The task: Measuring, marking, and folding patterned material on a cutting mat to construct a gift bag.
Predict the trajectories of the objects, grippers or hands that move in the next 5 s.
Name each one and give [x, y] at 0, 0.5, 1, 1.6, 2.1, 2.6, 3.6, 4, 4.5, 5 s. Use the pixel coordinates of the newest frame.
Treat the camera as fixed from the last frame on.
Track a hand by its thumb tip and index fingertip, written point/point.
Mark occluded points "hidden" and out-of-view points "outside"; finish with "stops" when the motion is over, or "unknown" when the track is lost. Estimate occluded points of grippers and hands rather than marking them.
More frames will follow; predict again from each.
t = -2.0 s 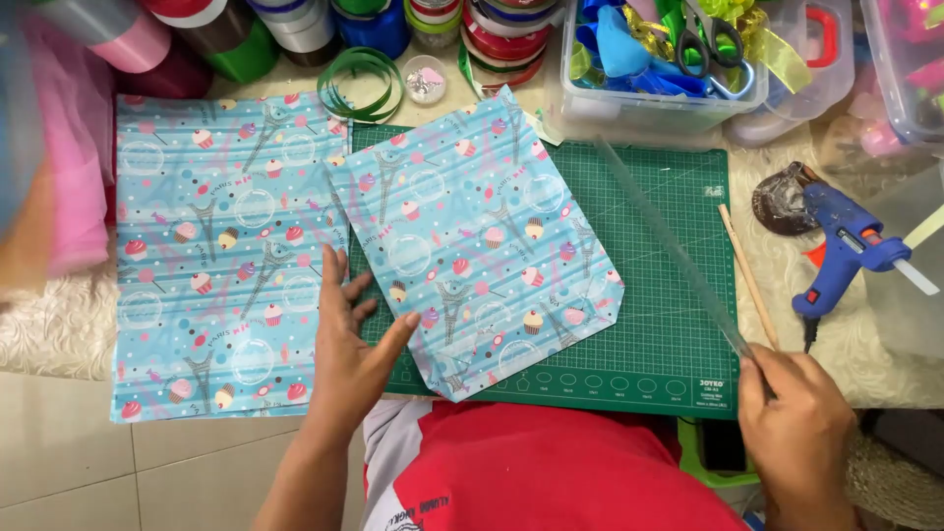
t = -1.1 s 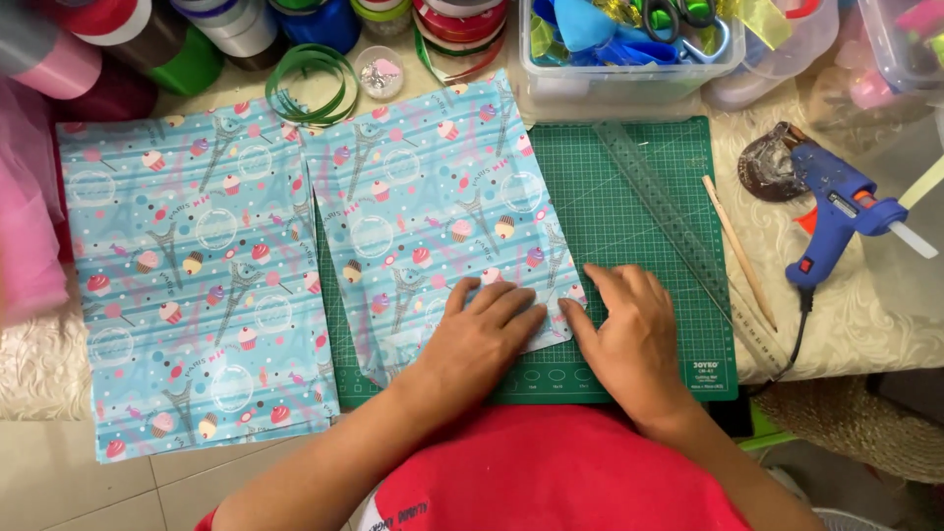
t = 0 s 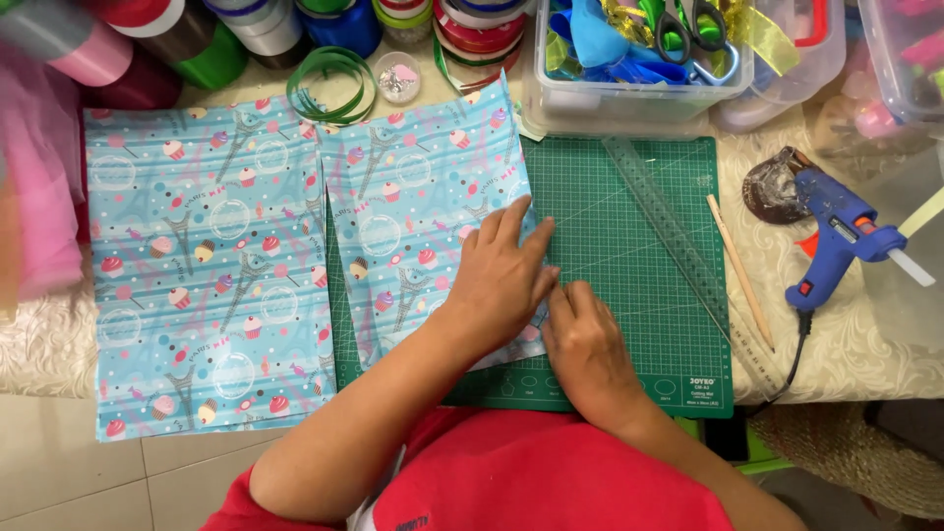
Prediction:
folded blue cupcake-print paper bag: [435, 229] [438, 239] [434, 243] [436, 243] [440, 247] stops
left hand: [553, 268]/[547, 222] [556, 240]/[541, 156] [553, 245]/[523, 161] [545, 291]/[519, 163] [549, 296]/[516, 162] [546, 294]/[511, 161] [507, 126]/[492, 131] [500, 129]/[485, 145] [499, 133]/[488, 134] [502, 132]/[501, 136]
right hand: [557, 315]/[548, 291] [561, 322]/[549, 284] [541, 326]/[538, 285] [560, 391]/[553, 349] [574, 311]/[556, 289] [552, 192]/[527, 177] [527, 282]/[514, 232] stops

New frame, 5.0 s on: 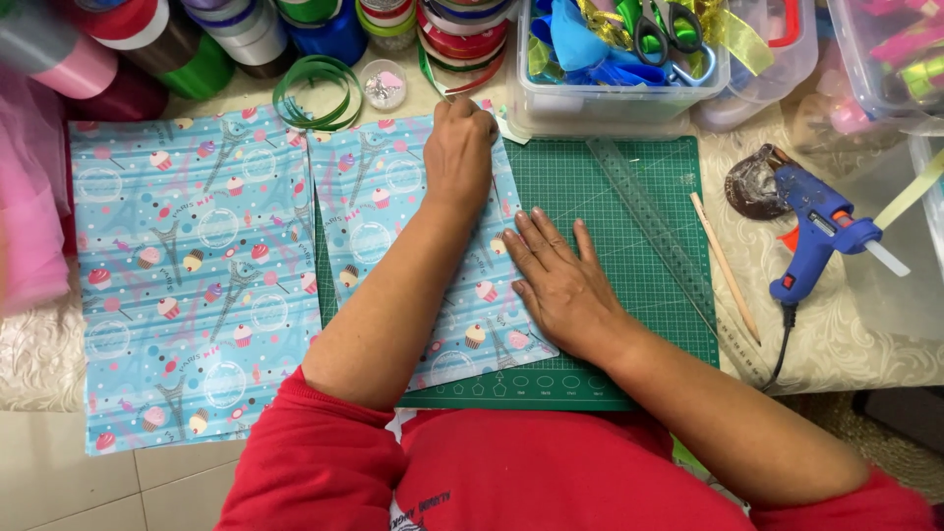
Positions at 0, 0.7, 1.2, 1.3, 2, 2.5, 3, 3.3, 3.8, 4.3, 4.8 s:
folded blue cupcake-print paper bag: [432, 246] [430, 249] [428, 251] [429, 251] [432, 282] stops
left hand: [488, 134]/[486, 138] [516, 203]/[492, 137] [514, 202]/[493, 138] [515, 205]/[495, 141] [508, 240]/[496, 173] [507, 243]/[504, 178] [507, 239]/[498, 170] [504, 240]/[495, 170] [506, 241]/[491, 167] [485, 147]/[473, 140] [496, 145]/[481, 151]
right hand: [513, 281]/[503, 236] [508, 321]/[502, 278] [532, 340]/[537, 335] [532, 341]/[537, 340] [566, 352]/[545, 329] [547, 304]/[523, 284] [544, 239]/[519, 224] [532, 212]/[505, 201] [533, 167]/[503, 159] [509, 230]/[506, 199] [508, 231]/[502, 198]

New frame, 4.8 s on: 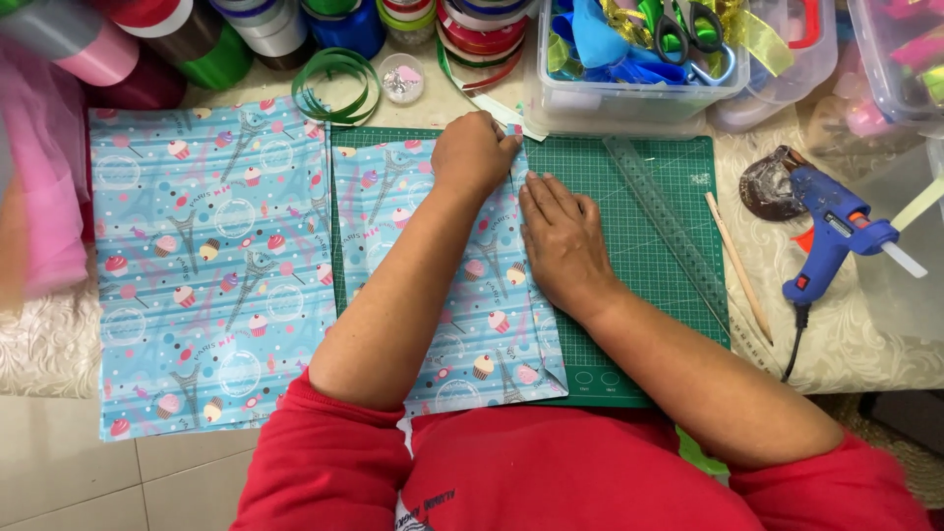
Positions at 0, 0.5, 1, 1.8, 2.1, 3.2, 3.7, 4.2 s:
thin wooden stick: [739, 268] [739, 268] [739, 268] [739, 268] [739, 268] [739, 268] [734, 272] [621, 276]
left hand: [514, 140]/[498, 146] [505, 141]/[490, 143] [508, 144]/[493, 141] [530, 222]/[518, 154] [541, 274]/[519, 151] [541, 278]/[517, 148] [533, 277]/[517, 163] [539, 302]/[525, 230]
right hand: [525, 226]/[520, 193] [523, 227]/[520, 192] [524, 228]/[517, 195] [546, 292]/[537, 280] [563, 389]/[555, 373] [536, 168]/[524, 143] [722, 240]/[727, 207] [593, 265]/[574, 251]

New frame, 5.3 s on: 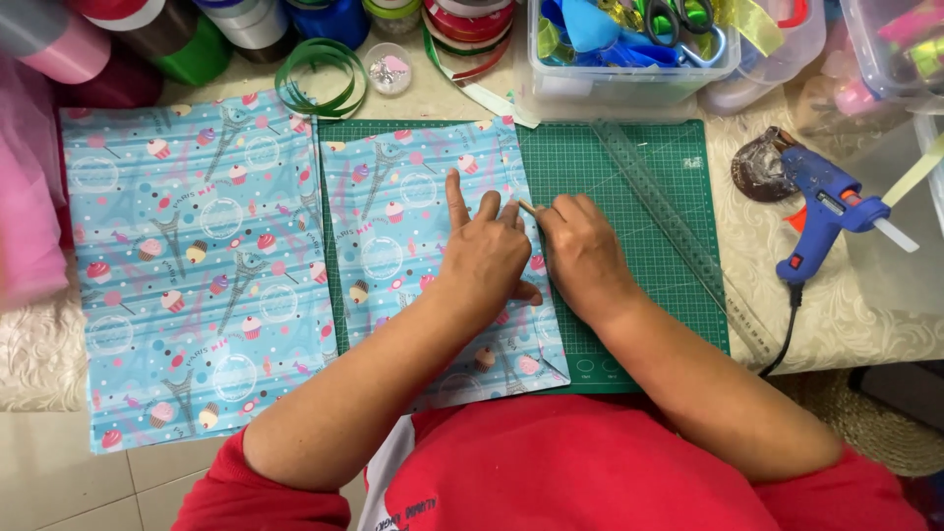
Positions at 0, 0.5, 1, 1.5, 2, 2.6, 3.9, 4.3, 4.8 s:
thin wooden stick: [584, 245] [587, 231] [580, 219] [564, 169] [553, 157] [583, 251] [601, 330] [587, 270] [591, 281]
left hand: [531, 300]/[514, 219] [531, 301]/[513, 231] [539, 305]/[521, 215] [537, 307]/[513, 204] [538, 309]/[511, 197] [542, 307]/[511, 206] [537, 313]/[520, 177] [545, 351]/[528, 303] [551, 396]/[546, 353]
right hand: [545, 216]/[539, 221] [546, 203]/[542, 208] [552, 190]/[544, 196] [520, 145]/[526, 142] [541, 136]/[537, 140] [550, 227]/[550, 230] [554, 299]/[554, 303] [545, 248]/[541, 252] [548, 255]/[543, 260]

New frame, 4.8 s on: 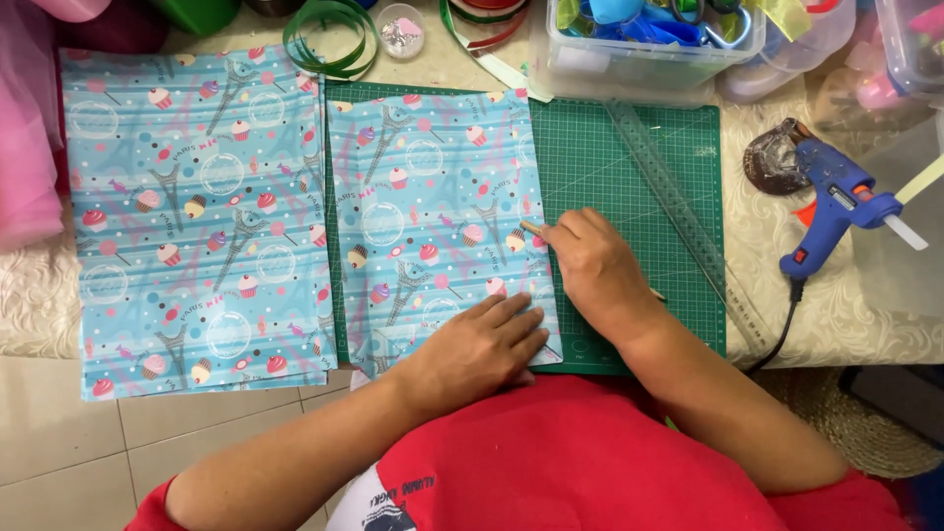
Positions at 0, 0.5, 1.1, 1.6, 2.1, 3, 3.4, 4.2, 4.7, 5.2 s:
folded blue cupcake-print paper bag: [443, 233] [441, 233] [441, 236] [440, 237] [444, 242] [430, 156] [457, 235] [463, 236] [449, 232] [449, 234]
thin wooden stick: [593, 261] [605, 341] [572, 163] [560, 136] [656, 260] [678, 288] [673, 283] [652, 284] stops
left hand: [545, 375]/[542, 332] [532, 351]/[534, 338] [529, 345]/[528, 346] [549, 348]/[543, 335] [539, 324]/[573, 311] outside/[235, 33] [377, 149]/[323, 90] [517, 196]/[513, 148] [537, 152]/[530, 89] [522, 175]/[506, 116]
right hand: [551, 235]/[545, 240] [558, 320]/[555, 322] [527, 125]/[534, 130] [532, 91]/[527, 100] [626, 229]/[618, 230] [645, 251]/[636, 238] [648, 249]/[641, 234] [559, 291]/[575, 251] [554, 291]/[542, 257] [528, 324]/[524, 283]

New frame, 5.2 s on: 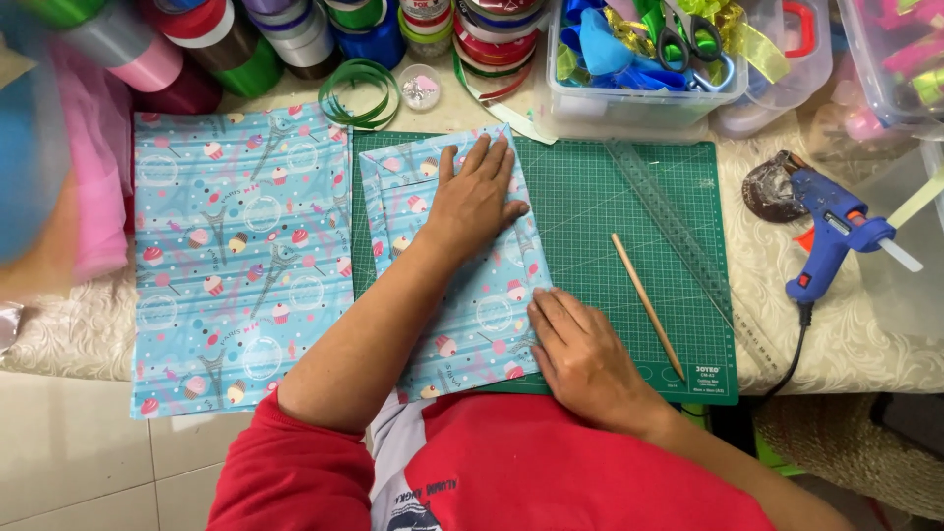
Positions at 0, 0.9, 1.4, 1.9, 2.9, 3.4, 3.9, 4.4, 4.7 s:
thin wooden stick: [649, 307] [648, 290] [596, 326] [610, 360] [596, 303] [593, 312] [590, 309] [568, 269] [567, 259]
left hand: [525, 207]/[510, 154] [541, 280]/[514, 182] [545, 300]/[512, 184] [543, 301]/[511, 185] [547, 236]/[513, 185] [535, 302]/[510, 184] [538, 296]/[511, 184] [534, 283]/[508, 182] [526, 279]/[508, 182]
right hand: [532, 345]/[527, 306] [631, 278]/[633, 275] [560, 317]/[556, 319] [572, 365]/[577, 366] [559, 289]/[560, 296] [561, 295]/[563, 303] [554, 284]/[553, 289] [540, 234]/[538, 238] [540, 225]/[540, 229]

